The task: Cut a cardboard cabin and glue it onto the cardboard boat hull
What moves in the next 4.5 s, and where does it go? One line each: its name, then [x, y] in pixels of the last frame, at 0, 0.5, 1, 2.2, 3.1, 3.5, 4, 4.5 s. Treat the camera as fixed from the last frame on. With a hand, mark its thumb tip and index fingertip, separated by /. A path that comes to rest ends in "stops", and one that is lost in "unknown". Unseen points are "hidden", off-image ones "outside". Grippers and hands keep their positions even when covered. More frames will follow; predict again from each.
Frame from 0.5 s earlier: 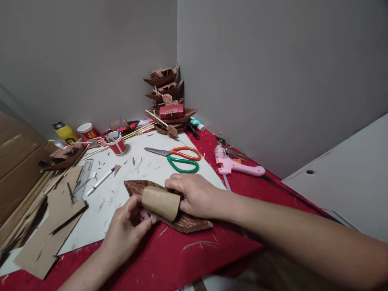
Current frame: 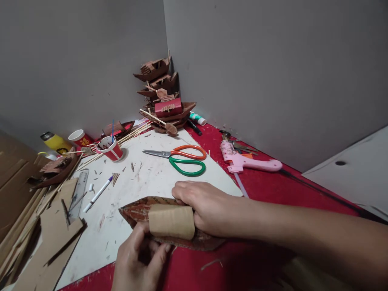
brown cardboard boat hull: [170, 221] [154, 217] [184, 228] [160, 242] [174, 234] [172, 232] [175, 229] [175, 233]
curved tan cardboard cabin piece: [172, 221] [171, 227] [165, 212] [170, 225] [171, 222] [170, 226] [169, 227] [173, 225]
right hand: [186, 211]/[181, 210] [186, 213]/[172, 211] [179, 208]/[177, 211] [180, 237]/[194, 240] [193, 231]/[195, 232] [188, 247]/[169, 210] [194, 233]/[174, 233] [196, 242]/[175, 233]

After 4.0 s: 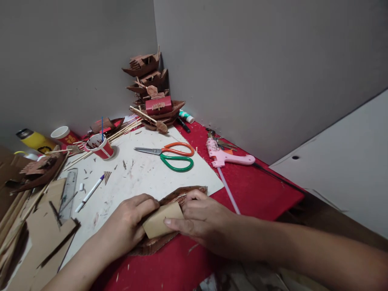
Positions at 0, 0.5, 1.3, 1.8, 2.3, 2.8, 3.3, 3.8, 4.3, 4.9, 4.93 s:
brown cardboard boat hull: [167, 221] [168, 224] [142, 214] [138, 210] [143, 206] [144, 205] [146, 211] [145, 210] [146, 207] [146, 202] [146, 201]
curved tan cardboard cabin piece: [162, 220] [166, 218] [145, 203] [142, 190] [144, 189] [144, 184] [148, 191] [150, 194] [153, 193] [154, 190] [154, 190]
left hand: [153, 218]/[161, 217] [150, 219]/[161, 216] [128, 210]/[137, 206] [130, 201]/[133, 202] [133, 199]/[139, 197] [133, 197]/[139, 194] [137, 199]/[139, 201] [139, 199]/[146, 196] [137, 200]/[143, 189] [139, 218]/[127, 187] [139, 217]/[126, 186]
right hand: [184, 223]/[167, 225] [186, 230]/[168, 224] [160, 201]/[139, 190] [160, 195]/[140, 173] [156, 185]/[139, 164] [156, 179]/[139, 164] [160, 190]/[151, 182] [162, 199]/[149, 187] [164, 197]/[153, 187] [165, 195]/[157, 182] [165, 194]/[157, 181]

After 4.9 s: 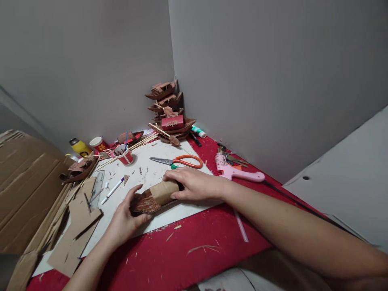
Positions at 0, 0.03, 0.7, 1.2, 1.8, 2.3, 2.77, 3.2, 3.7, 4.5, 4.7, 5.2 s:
brown cardboard boat hull: [156, 200] [156, 200] [165, 186] [161, 196] [165, 208] [166, 209] [151, 204] [140, 197] [133, 192] [129, 190] [135, 192] [142, 184]
curved tan cardboard cabin piece: [164, 192] [164, 191] [162, 179] [160, 188] [165, 200] [165, 198] [150, 192] [139, 186] [132, 182] [122, 184] [129, 184] [135, 177]
left hand: [150, 213]/[143, 187] [150, 212]/[142, 186] [145, 174]/[149, 168] [145, 172]/[165, 173] [150, 175]/[168, 176] [153, 176]/[163, 172] [140, 173]/[160, 181] [127, 170]/[149, 176] [122, 173]/[140, 171] [106, 183]/[122, 177] [110, 183]/[126, 177] [115, 182]/[124, 169]
right hand: [173, 197]/[166, 185] [173, 196]/[167, 185] [162, 192]/[168, 178] [160, 192]/[168, 186] [166, 229]/[152, 177] [160, 228]/[155, 173] [178, 203]/[167, 155] [165, 191]/[161, 165] [164, 189]/[160, 169] [152, 217]/[152, 181] [149, 222]/[151, 181] [154, 203]/[152, 173]

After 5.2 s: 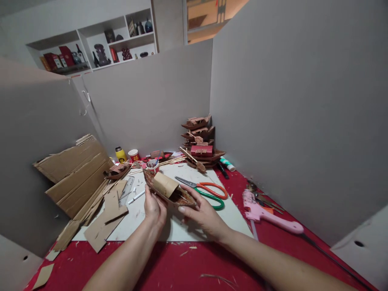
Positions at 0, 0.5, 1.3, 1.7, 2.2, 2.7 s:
brown cardboard boat hull: [170, 192] [174, 187] [181, 189] [185, 196] [180, 198] [181, 199]
curved tan cardboard cabin piece: [165, 184] [171, 180] [179, 186] [177, 195] [148, 179] [129, 208]
left hand: [148, 184]/[157, 176] [149, 181]/[156, 173] [154, 178]/[157, 177] [175, 202]/[170, 182] [147, 178]/[146, 172] [131, 203]/[129, 199]
right hand: [179, 208]/[180, 186] [188, 194]/[187, 175] [198, 189]/[191, 175] [193, 198]/[185, 184] [192, 195]/[187, 182] [200, 181]/[201, 169]

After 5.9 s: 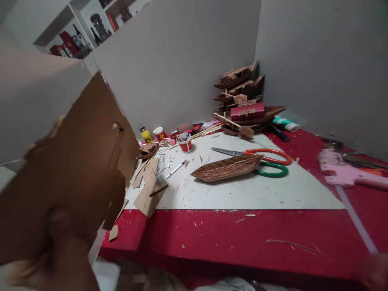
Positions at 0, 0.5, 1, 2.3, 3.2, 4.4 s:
large cardboard sheet with green printed band: hidden [238, 179] [237, 180] [154, 184] [166, 202] [147, 182]
narrow green printed cardboard piece: hidden [121, 174] [128, 173] [112, 173] [146, 166] [144, 163]
red printed cardboard sheet: hidden [144, 159] [144, 159] [134, 157] [130, 177] [129, 180]
white notepaper with a sketch: hidden [138, 146] [138, 146] [101, 142] [123, 155] [140, 157]

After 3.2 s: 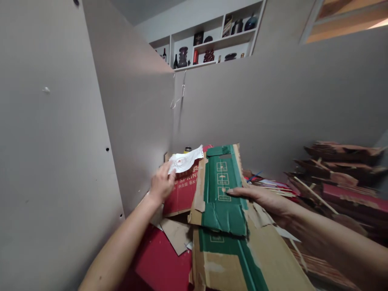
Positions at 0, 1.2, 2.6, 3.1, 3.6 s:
large cardboard sheet with green printed band: [242, 255] [239, 224] [253, 247] [229, 204] [199, 164]
narrow green printed cardboard piece: [219, 190] [219, 184] [227, 179] [218, 156] [212, 146]
red printed cardboard sheet: [185, 188] [181, 190] [193, 179] [186, 166] [181, 158]
white notepaper with a sketch: [185, 161] [194, 172] [188, 171] [180, 164] [180, 155]
small rectangular brown cardboard scrap: hidden [186, 166] [174, 144] [136, 171] [144, 214]
left hand: [180, 179]/[179, 170] [196, 180]/[193, 174] [170, 151]/[167, 149] [140, 180]/[128, 157] [138, 224]/[139, 217]
right hand: [225, 192]/[215, 187] [225, 186]/[219, 182] [228, 185]/[220, 182] [218, 161]/[214, 158] [212, 147]/[210, 146]

